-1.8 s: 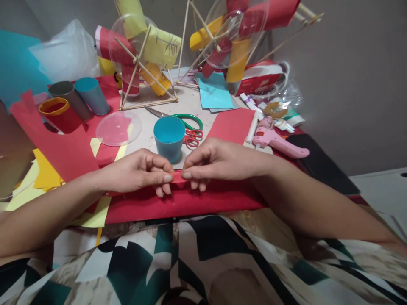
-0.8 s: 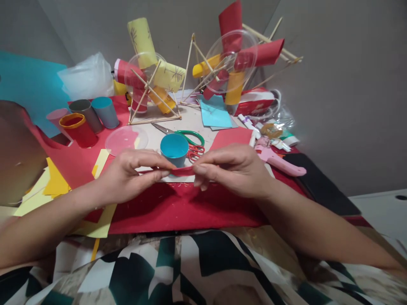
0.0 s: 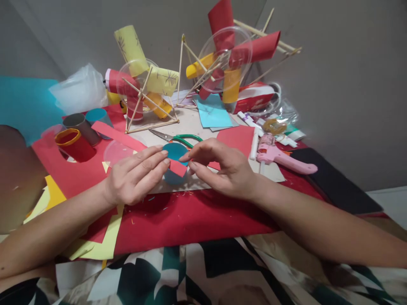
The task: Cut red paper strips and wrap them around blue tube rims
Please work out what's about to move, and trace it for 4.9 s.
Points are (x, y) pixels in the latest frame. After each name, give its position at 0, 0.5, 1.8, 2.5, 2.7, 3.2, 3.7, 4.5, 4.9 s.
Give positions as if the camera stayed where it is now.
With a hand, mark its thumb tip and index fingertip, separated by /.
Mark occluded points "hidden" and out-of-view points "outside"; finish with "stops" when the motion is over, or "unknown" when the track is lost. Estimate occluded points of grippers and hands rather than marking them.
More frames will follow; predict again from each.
red paper strip: (136, 146) (135, 145) (139, 144) (143, 143) (143, 143) (143, 142) (140, 143) (144, 129) (148, 132)
left hand: (162, 174)/(168, 165) (162, 178)/(169, 173) (168, 171)/(174, 171) (171, 172)/(179, 169) (168, 172)/(175, 173) (167, 175)/(174, 173) (169, 175)/(171, 175) unknown
right hand: (190, 166)/(185, 160) (187, 175)/(180, 171) (185, 168)/(178, 167) (186, 169)/(180, 172) (188, 168)/(180, 172) (188, 171)/(179, 173) (180, 171)/(178, 172) (185, 167)/(181, 173) (184, 169)/(181, 172)

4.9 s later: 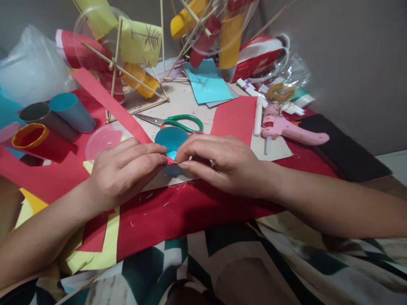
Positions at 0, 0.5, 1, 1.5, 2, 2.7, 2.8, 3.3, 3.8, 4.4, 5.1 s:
red paper strip: (127, 121) (126, 132) (123, 135) (126, 137) (137, 132) (205, 138) (201, 144) (182, 153) (118, 150) (184, 165) (168, 160)
blue paper tube: (171, 148) (169, 150) (171, 148) (171, 148) (178, 151) (200, 168) (201, 169) (194, 167) (189, 170) stops
left hand: (162, 170)/(165, 167) (159, 171)/(154, 170) (161, 166)/(170, 166) (164, 168)/(172, 170) (179, 161)/(178, 163) (206, 148)/(192, 150) (214, 154)/(197, 153) (195, 159)/(187, 153) (166, 167)/(184, 164) (167, 175)/(191, 161) (169, 161)/(185, 171)
right hand: (181, 164)/(178, 168) (181, 163)/(179, 169) (181, 164)/(178, 169) (179, 166)/(179, 168) (191, 156)/(195, 160) (220, 133)/(209, 136) (210, 148)/(208, 150) (206, 154)/(202, 154) (206, 164)/(204, 169) (205, 166)/(204, 172) (206, 167)/(202, 171)

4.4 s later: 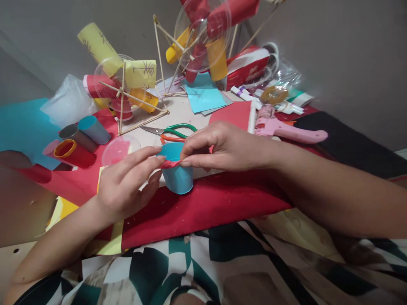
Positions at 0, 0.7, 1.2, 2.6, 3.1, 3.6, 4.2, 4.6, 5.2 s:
red paper strip: (167, 164) (154, 160) (153, 164) (169, 169) (171, 172) (178, 170) stops
left hand: (156, 173)/(167, 160) (155, 161)/(163, 168) (156, 167)/(168, 165) (164, 177)/(167, 178) (170, 185)/(168, 178) (175, 177)/(177, 173) (171, 177)/(172, 178) (167, 173)/(172, 174) (172, 174)/(173, 176)
right hand: (182, 164)/(185, 170) (184, 165)/(184, 170) (184, 162)/(188, 167) (184, 167)/(189, 171) (185, 169)/(191, 173) (185, 170)/(189, 174) (186, 173)/(191, 175) stops

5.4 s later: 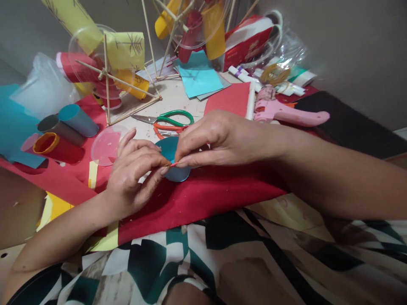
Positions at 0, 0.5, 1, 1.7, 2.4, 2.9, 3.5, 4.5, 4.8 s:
red paper strip: (172, 165) (172, 158) (168, 155) (170, 155) (155, 170) (154, 162) (166, 167) (176, 165) (165, 168)
blue paper tube: (174, 161) (173, 160) (168, 157) (166, 157) (168, 156) (167, 156) (166, 156) (170, 159) (172, 161)
left hand: (166, 168)/(168, 170) (166, 165)/(165, 170) (162, 162)/(161, 169) (161, 163)/(166, 162) (160, 176)/(156, 161) (153, 172)/(165, 164) (160, 174)/(165, 163) (171, 174)/(174, 174) (170, 177)/(173, 166)
right hand: (177, 167)/(180, 170) (182, 157)/(171, 152) (174, 160)/(161, 156) (182, 141)/(171, 132) (180, 162)/(181, 165) (181, 165)/(180, 168) (179, 169)/(176, 171) (180, 173)/(178, 171) (185, 168)/(187, 172)

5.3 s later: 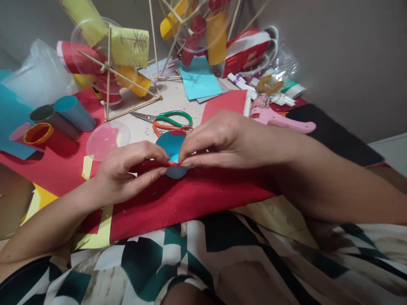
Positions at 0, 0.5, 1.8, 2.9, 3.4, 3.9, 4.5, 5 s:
red paper strip: (170, 164) (166, 161) (171, 161) (170, 154) (171, 153) (171, 157) (174, 160) (171, 163)
left hand: (164, 171)/(166, 166) (158, 168)/(163, 161) (166, 170)/(173, 161) (155, 164)/(161, 164) (152, 159)/(166, 156) (149, 165)/(163, 169) (155, 173)/(160, 175) (171, 185)/(155, 182)
right hand: (183, 166)/(184, 171) (184, 166)/(181, 166) (187, 163)/(186, 161) (181, 160)/(175, 154) (179, 159)/(170, 153) (177, 160)/(171, 154) (180, 163)/(179, 161) (180, 161)/(180, 160)

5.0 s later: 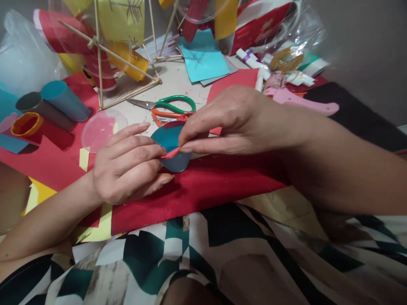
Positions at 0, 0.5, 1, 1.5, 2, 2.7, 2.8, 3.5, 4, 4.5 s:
red paper strip: (172, 153) (174, 152) (174, 139) (168, 147) (177, 142) (176, 147) (174, 146) (174, 146) (180, 146) (178, 150)
blue paper tube: (172, 148) (174, 148) (172, 146) (166, 145) (171, 140) (175, 141) (175, 141) (175, 140) (178, 143) (178, 143)
left hand: (172, 177)/(155, 174) (169, 160)/(170, 159) (161, 150)/(158, 154) (163, 154)/(162, 152) (165, 151)/(162, 152) (161, 157)/(168, 152) (159, 156)/(165, 155) (161, 156)/(165, 156) (162, 152)/(170, 153) (174, 166)/(169, 162)
right hand: (183, 151)/(182, 150) (181, 155)/(175, 155) (184, 127)/(172, 113) (177, 143)/(177, 149) (181, 141)/(166, 129) (187, 142)/(193, 150) (188, 143)/(193, 150) (190, 141)/(193, 148) (193, 145)/(193, 150) (194, 148)/(195, 153)

